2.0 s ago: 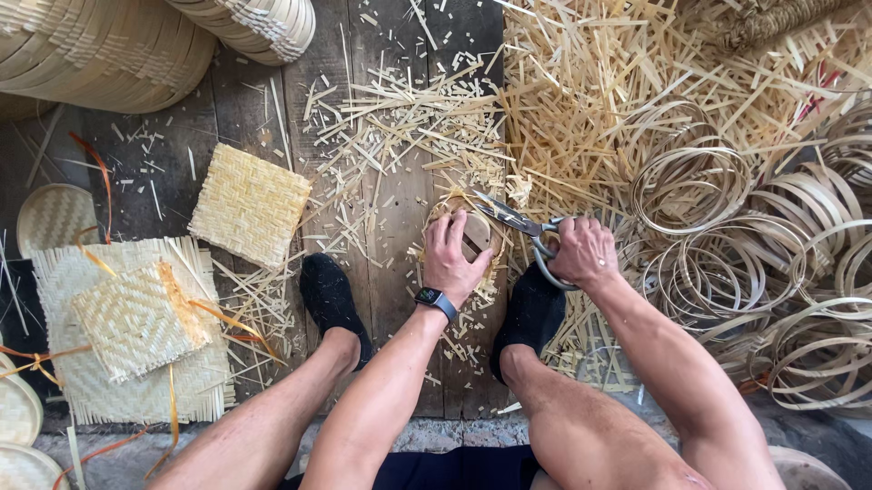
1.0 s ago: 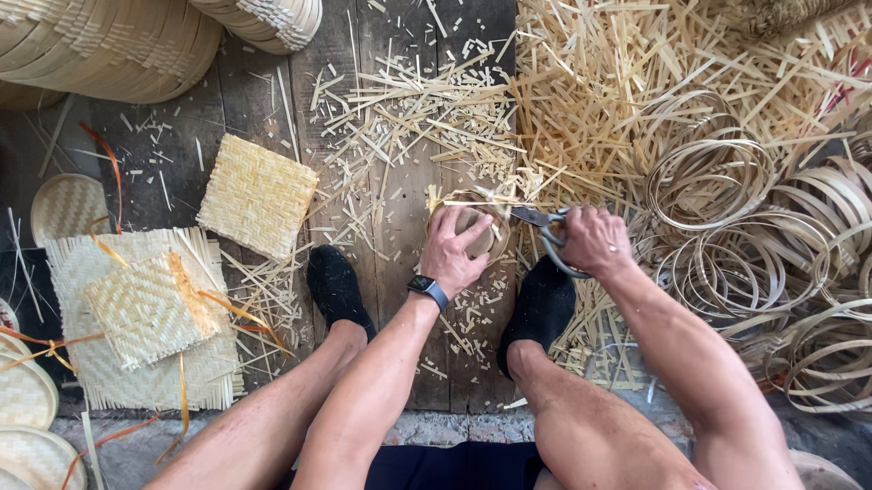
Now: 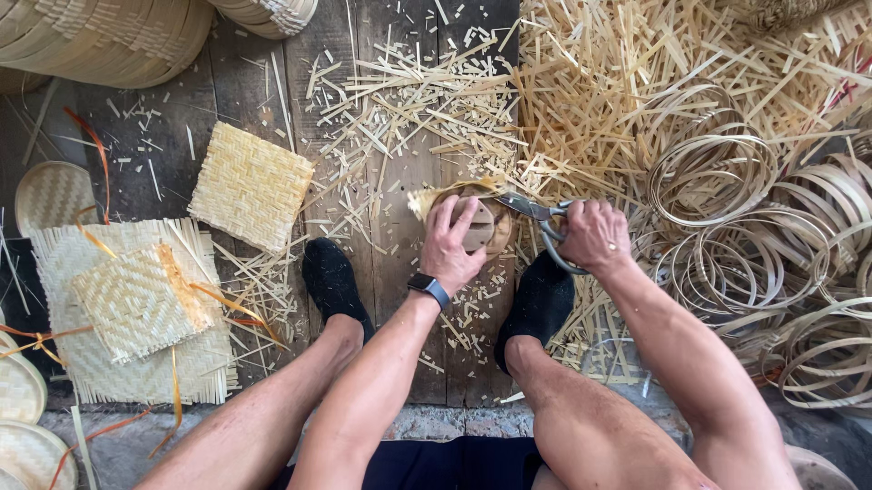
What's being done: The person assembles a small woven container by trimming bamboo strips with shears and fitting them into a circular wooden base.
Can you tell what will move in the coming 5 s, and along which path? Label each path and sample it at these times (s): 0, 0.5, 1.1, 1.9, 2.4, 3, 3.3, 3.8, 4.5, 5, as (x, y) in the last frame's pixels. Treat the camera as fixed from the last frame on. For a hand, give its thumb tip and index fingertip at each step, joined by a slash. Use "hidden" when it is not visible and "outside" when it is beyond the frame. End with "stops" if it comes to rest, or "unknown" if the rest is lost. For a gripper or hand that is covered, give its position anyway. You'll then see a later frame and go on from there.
large metal shears: (535, 211) (539, 210) (538, 209) (539, 210) (536, 218) (558, 197) (570, 177) (580, 184) stops
round wooden mold: (474, 225) (467, 220) (471, 222) (468, 226) (460, 225) (466, 226) (460, 229) (481, 249) (484, 237) (484, 238)
left hand: (481, 248)/(474, 196) (464, 249)/(481, 205) (488, 243)/(477, 199) (485, 252)/(488, 217) (479, 246)/(473, 210) (479, 254)/(485, 219) (452, 196)/(433, 184) (476, 213)/(476, 204) (452, 229)/(452, 209) (465, 227)/(472, 199)
right hand: (556, 221)/(583, 211) (559, 224)/(582, 213) (556, 225)/(587, 209) (572, 214)/(578, 197) (551, 233)/(566, 233) (574, 219)/(589, 215) (570, 222)/(603, 196) (508, 231)/(513, 226) (511, 226)/(527, 201) (506, 218)/(498, 202)

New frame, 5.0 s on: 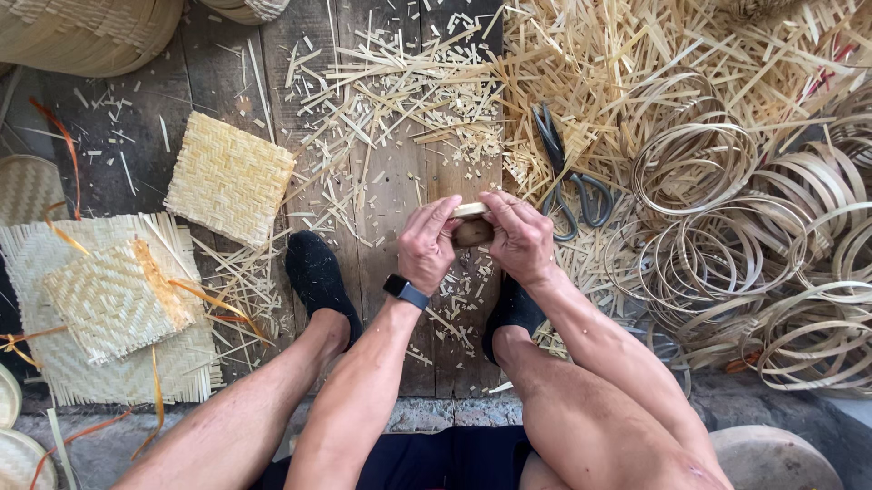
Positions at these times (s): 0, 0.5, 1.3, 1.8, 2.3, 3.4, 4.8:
small round woven bamboo tray: (470, 210) (480, 223) (486, 218) (477, 223) (482, 203) (472, 198) (392, 200)
round wooden mold: (471, 231) (477, 241) (485, 233) (484, 234) (473, 228) (484, 217) (455, 234)
left hand: (452, 220)/(459, 192) (451, 241)/(465, 219) (452, 227)/(460, 203) (469, 232)/(476, 204) (470, 222)/(472, 191) (463, 203)/(460, 185) (332, 176)/(363, 198)
right hand: (493, 211)/(485, 195) (500, 232)/(501, 195) (522, 205)/(510, 188) (491, 228)/(489, 210) (497, 224)/(483, 208) (454, 239)/(499, 201) (506, 258)/(506, 230)

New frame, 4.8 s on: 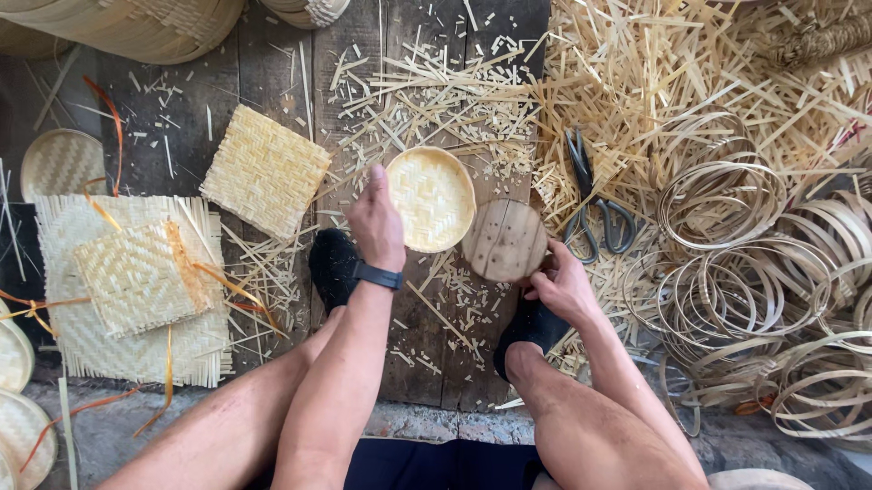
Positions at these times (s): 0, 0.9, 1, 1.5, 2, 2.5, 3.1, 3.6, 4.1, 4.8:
small round woven bamboo tray: (428, 200) (464, 222) (474, 225) (493, 221) (487, 223) (488, 228) (493, 225) (417, 2) outside outside
round wooden mold: (504, 241) (511, 265) stops
square woven bamboo mat: (266, 171) (266, 171) (266, 171) (266, 171) (266, 171) (266, 171) (266, 171) (266, 171) (266, 171) (266, 151)
left hand: (373, 171)/(398, 195) (423, 193)/(437, 203) (424, 197)/(442, 205) (449, 222)/(442, 214) (456, 247)/(444, 230) (439, 237)/(441, 234) (462, 271)/(477, 254) (412, 58)/(424, 57) (405, 48)/(409, 16) (290, 179)/(283, 167)
right hand: (533, 269)/(535, 242) (547, 226)/(546, 220) (529, 239)/(524, 233) (530, 241)/(531, 242) (527, 247)/(530, 243) (528, 246)/(528, 247) (530, 241)/(529, 243) (532, 273)/(534, 265) (526, 275)/(527, 262) (522, 274)/(523, 265)

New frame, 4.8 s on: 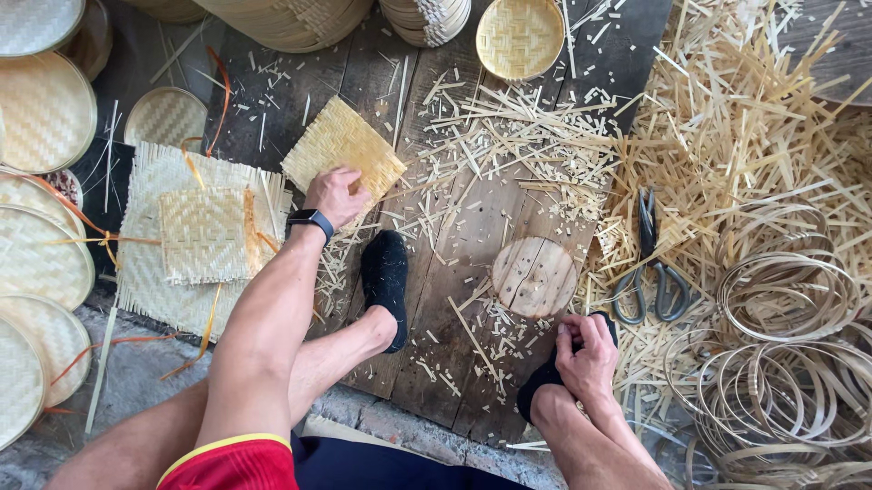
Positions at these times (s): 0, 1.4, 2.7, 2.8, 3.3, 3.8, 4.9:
square woven bamboo mat: (343, 158) (531, 273) (533, 270) (536, 266) (542, 276) stops
left hand: (363, 189)/(358, 176) (494, 270)/(487, 260) (499, 271)/(488, 254) (500, 271)/(494, 252) (491, 250)/(459, 219) (462, 240)/(435, 214) (659, 374)/(667, 353)
right hand: (563, 328)/(566, 319) (572, 287)/(584, 283) (540, 310)/(545, 277) (553, 316)/(564, 281) outside outside outside

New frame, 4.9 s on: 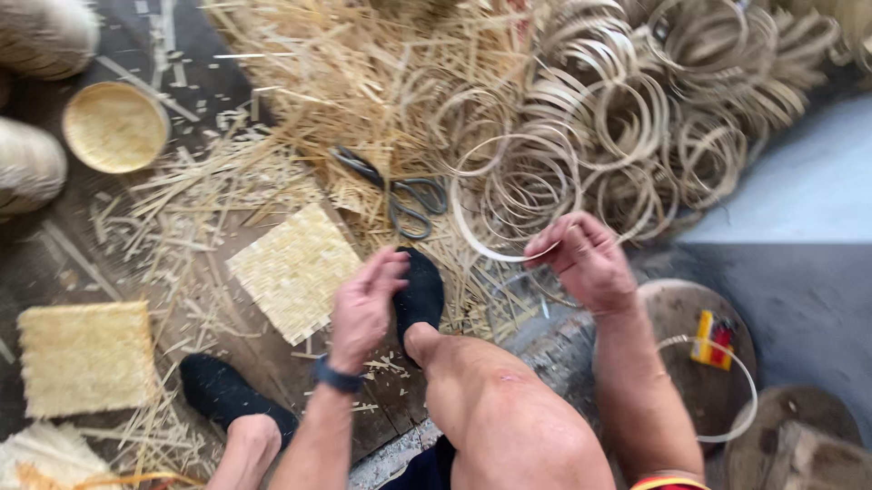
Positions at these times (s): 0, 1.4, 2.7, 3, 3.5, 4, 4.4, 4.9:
thin bamboo ring: (514, 197) (299, 263) (291, 300) (248, 289) (282, 287) (292, 281) (297, 280) (302, 279)
left hand: (392, 267)/(394, 248) (222, 261)/(258, 251) (218, 288)/(250, 285) (233, 290)/(255, 273) (215, 286)/(243, 277) (245, 302)/(247, 298) (264, 302)/(260, 304) (266, 299)/(262, 299)
right hand: (573, 232)/(557, 237) (344, 207)/(333, 225) (305, 257)/(316, 261) (296, 260)/(307, 247) (308, 255)/(313, 247) (318, 252)/(329, 242) (330, 255)/(329, 243) (335, 249)/(334, 244)

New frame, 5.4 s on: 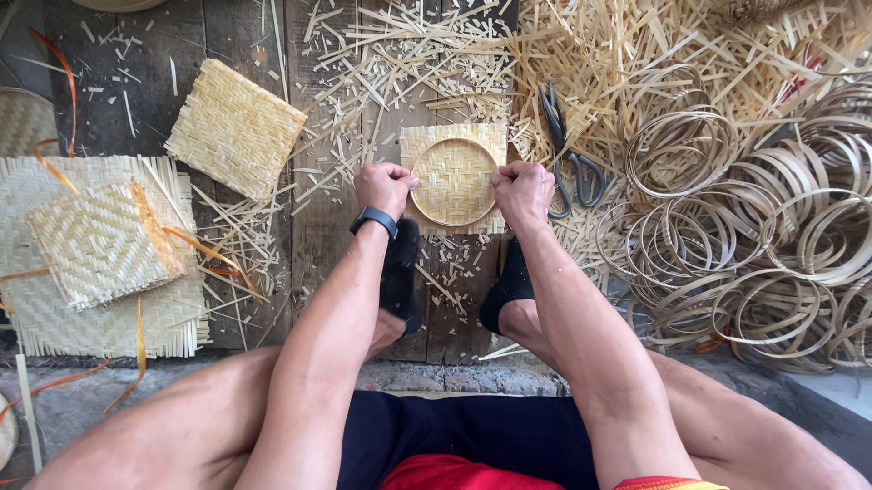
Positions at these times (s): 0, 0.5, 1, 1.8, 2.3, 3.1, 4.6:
thin bamboo ring: (454, 181) (453, 184) (456, 189) (485, 165) (865, 224) hidden hidden
thin bamboo ring: hidden hidden hidden hidden hidden (671, 197) (492, 177)
left hand: (415, 179)/(408, 176) (415, 180)/(406, 176) (415, 181)/(407, 178) (439, 144)/(411, 135) (470, 135)/(460, 125) (648, 242)/(659, 219) (450, 116)/(462, 139)
right hand: (497, 176)/(502, 172) (495, 178)/(500, 174) (500, 183)/(505, 177) (550, 160)/(542, 158) (802, 262)/(819, 264) (683, 223)/(673, 222) (553, 123)/(537, 154)

